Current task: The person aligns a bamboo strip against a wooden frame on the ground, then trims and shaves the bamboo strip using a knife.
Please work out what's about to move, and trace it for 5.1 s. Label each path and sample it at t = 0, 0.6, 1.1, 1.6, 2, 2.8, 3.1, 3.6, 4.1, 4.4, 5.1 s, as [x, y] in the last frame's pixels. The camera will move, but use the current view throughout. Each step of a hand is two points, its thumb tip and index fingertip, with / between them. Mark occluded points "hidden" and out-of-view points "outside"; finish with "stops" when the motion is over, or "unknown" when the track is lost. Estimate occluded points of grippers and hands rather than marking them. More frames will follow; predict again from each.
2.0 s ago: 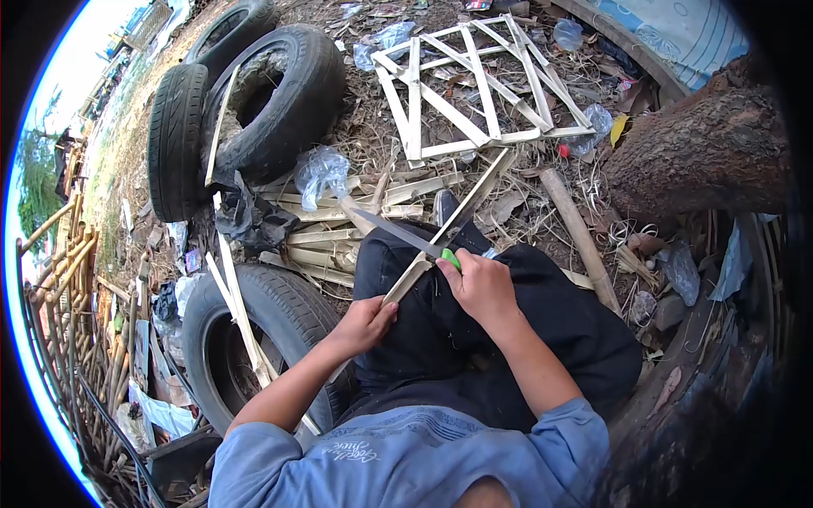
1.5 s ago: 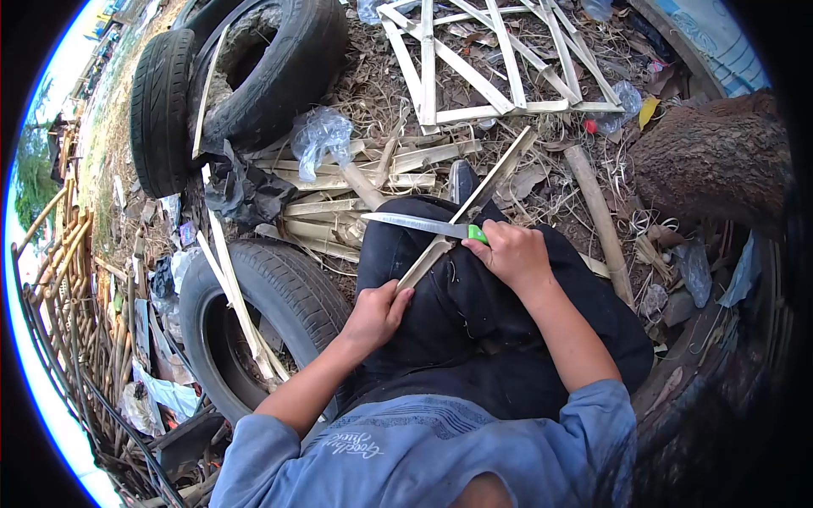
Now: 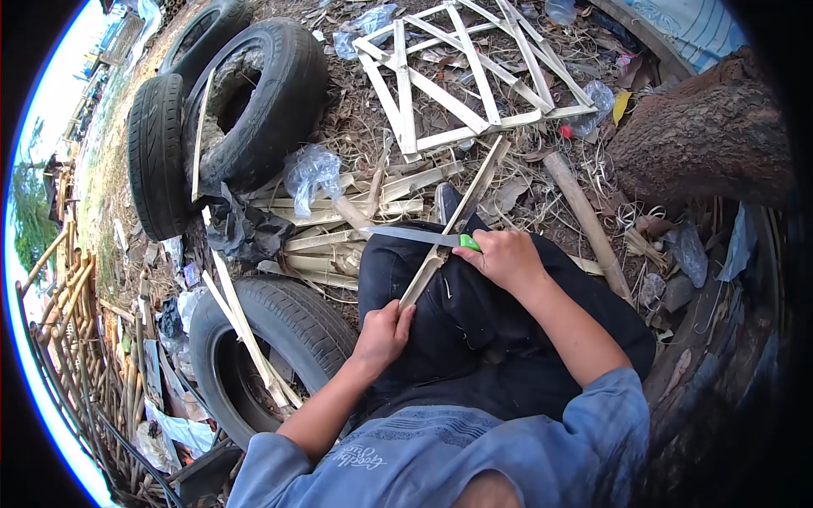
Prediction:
split bamboo strip: [437, 255] [437, 258] [441, 261] [442, 273] [439, 261] [437, 251] [442, 250] [432, 247] [439, 246] [429, 248] [433, 249]
green-handled knife: [442, 239] [454, 238] [447, 248] [602, 162] [451, 236] [462, 210] [535, 186] [448, 234] [541, 182] [447, 231] [450, 226]
left hand: [412, 307]/[402, 318] [413, 306]/[404, 316] [414, 310]/[403, 319] [410, 318]/[401, 323] [414, 309]/[405, 316] [413, 298]/[404, 314] [415, 293]/[409, 320] [412, 283]/[403, 314] [409, 289]/[405, 319] stops
right hand: [456, 252]/[485, 251] [465, 250]/[494, 253] [460, 261]/[489, 264] [599, 157]/[605, 177] [470, 246]/[494, 252] [474, 221]/[498, 227] [546, 203]/[554, 216] [462, 237]/[491, 229] [550, 199]/[559, 209] [461, 238]/[486, 234] [465, 242]/[489, 250]

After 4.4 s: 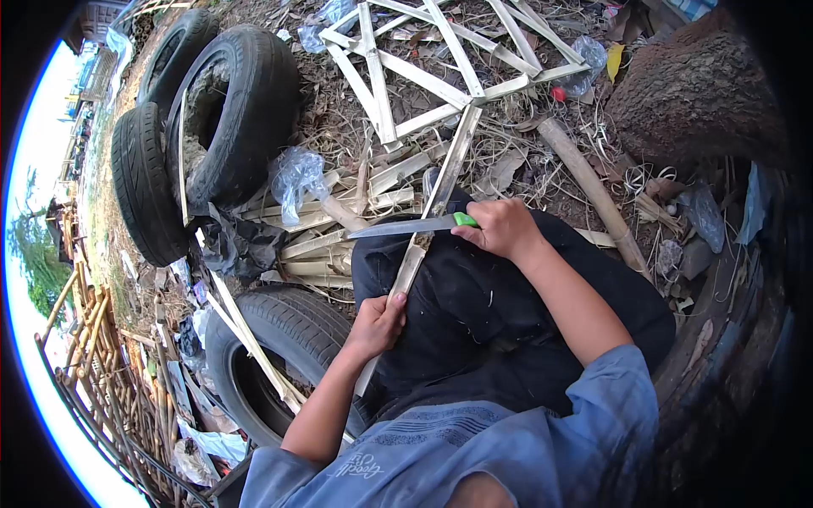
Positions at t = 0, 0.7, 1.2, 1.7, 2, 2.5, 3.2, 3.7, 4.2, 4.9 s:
green-handled knife: [436, 224] [436, 220] [444, 219] [547, 126] [449, 225] [438, 203] [434, 225] [545, 90] [430, 225] [468, 191]
left hand: [401, 291]/[400, 323] [400, 293]/[407, 324] [410, 300]/[405, 329] [405, 294]/[400, 327] [401, 289]/[400, 328] [406, 281]/[405, 318] [396, 287]/[386, 327] [395, 290]/[388, 327] [381, 284]/[373, 324] [399, 309]/[394, 327]
right hand: [451, 230]/[480, 221] [453, 237]/[483, 240] [456, 229]/[490, 231] [549, 140]/[566, 166] [464, 231]/[494, 237] [455, 202]/[485, 192] [455, 237]/[478, 230] [552, 104]/[558, 118] [452, 231]/[472, 215] [482, 210]/[493, 223]

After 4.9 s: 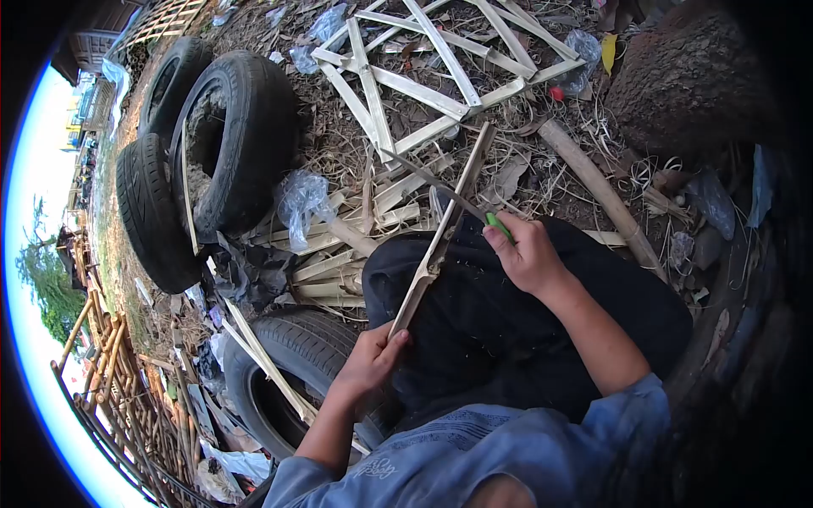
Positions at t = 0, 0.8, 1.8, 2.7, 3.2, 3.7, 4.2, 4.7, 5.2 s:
green-handled knife: [470, 208] [421, 237] [532, 91] [437, 238] [489, 159] [492, 162] [489, 198] [497, 199] [481, 216]
left hand: [410, 330]/[407, 347] [405, 325]/[402, 336] [403, 319]/[405, 345] [409, 324]/[398, 331] [405, 328]/[391, 336] [405, 322]/[394, 330] stops
right hand: [485, 226]/[497, 237] [439, 249]/[472, 239] [534, 97]/[552, 126] [455, 247]/[482, 241] [502, 179]/[512, 197] [502, 186]/[512, 202] [504, 211]/[510, 220] [510, 216]/[513, 227] [497, 230]/[502, 240]

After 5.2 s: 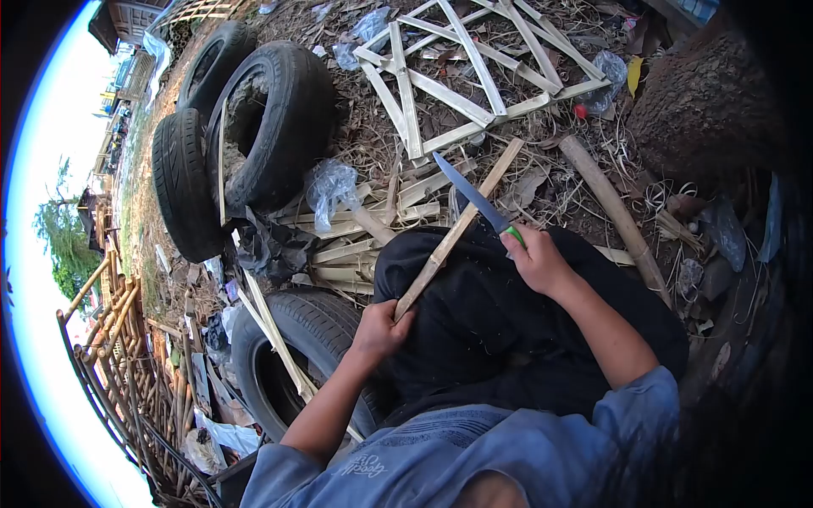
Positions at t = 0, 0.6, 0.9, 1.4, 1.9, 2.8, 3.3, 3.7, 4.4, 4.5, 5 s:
green-handled knife: [493, 216] [489, 207] [514, 188] [495, 201] [489, 213] [514, 194] [484, 229] [499, 213] [504, 221] [509, 205] [500, 207]
right hand: [505, 230]/[510, 241] [497, 230]/[505, 240] [512, 212]/[511, 230] [499, 226]/[497, 243] [497, 235]/[497, 258] [523, 217]/[524, 226] [498, 248]/[506, 251] [500, 243]/[510, 253] [515, 237]/[523, 243] [514, 229]/[517, 240] [509, 226]/[509, 238]

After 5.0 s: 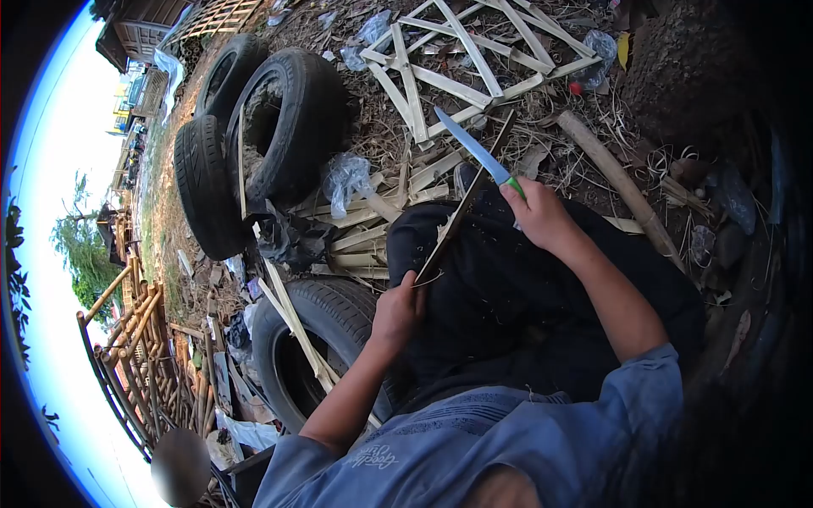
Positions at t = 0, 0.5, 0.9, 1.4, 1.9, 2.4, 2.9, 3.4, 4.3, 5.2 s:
green-handled knife: [497, 170] [493, 181] [474, 220] [504, 177] [510, 170] [475, 215] [494, 193] [512, 167] [514, 165] [486, 204]
right hand: [506, 186]/[509, 201] [499, 196]/[510, 209] [486, 231]/[498, 239] [512, 191]/[521, 202] [519, 180]/[525, 191] [487, 228]/[501, 236] [502, 205]/[514, 213] [520, 183]/[525, 192] [519, 177]/[524, 188] [495, 213]/[506, 220]

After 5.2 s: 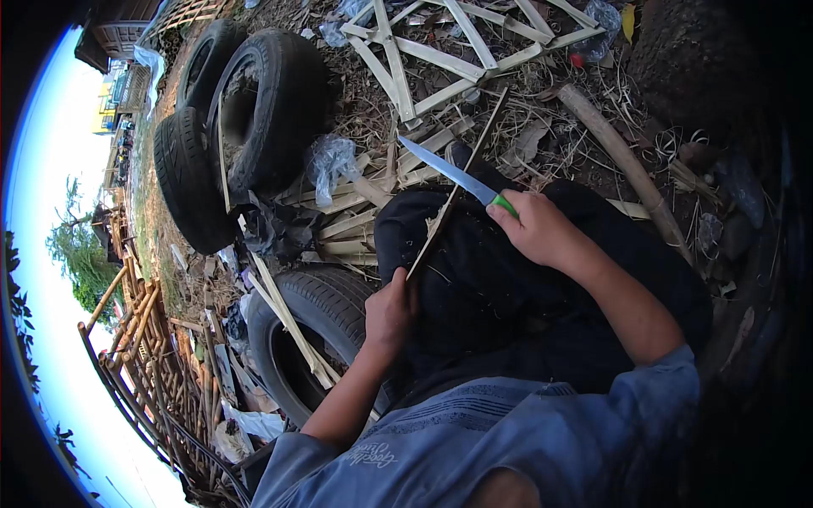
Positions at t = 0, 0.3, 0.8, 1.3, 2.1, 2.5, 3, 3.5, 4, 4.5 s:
split bamboo strip: [434, 227] [438, 225] [438, 227] [424, 235] [335, 145] [409, 106] [477, 110] [481, 181] [413, 128] [414, 108]
green-handled knife: [481, 192] [509, 160] [499, 163] [469, 191] [536, 255] [576, 238] [554, 233] [519, 231] [423, 266] [406, 229]
left hand: [414, 281]/[405, 282] [414, 281]/[406, 281] [413, 284]/[403, 285] [406, 293]/[393, 294] [442, 240]/[450, 242] [521, 300]/[529, 245] [509, 273]/[509, 260] [502, 299]/[506, 326] [427, 291]/[409, 299] [433, 259]/[419, 267]
right hand: [492, 203]/[504, 209] [515, 181]/[524, 188] [506, 185]/[513, 194] [481, 214]/[495, 220] [503, 328]/[526, 303] [529, 299]/[560, 282] [518, 281]/[548, 279] [503, 272]/[510, 268] [436, 284]/[463, 277] [418, 235]/[449, 222]

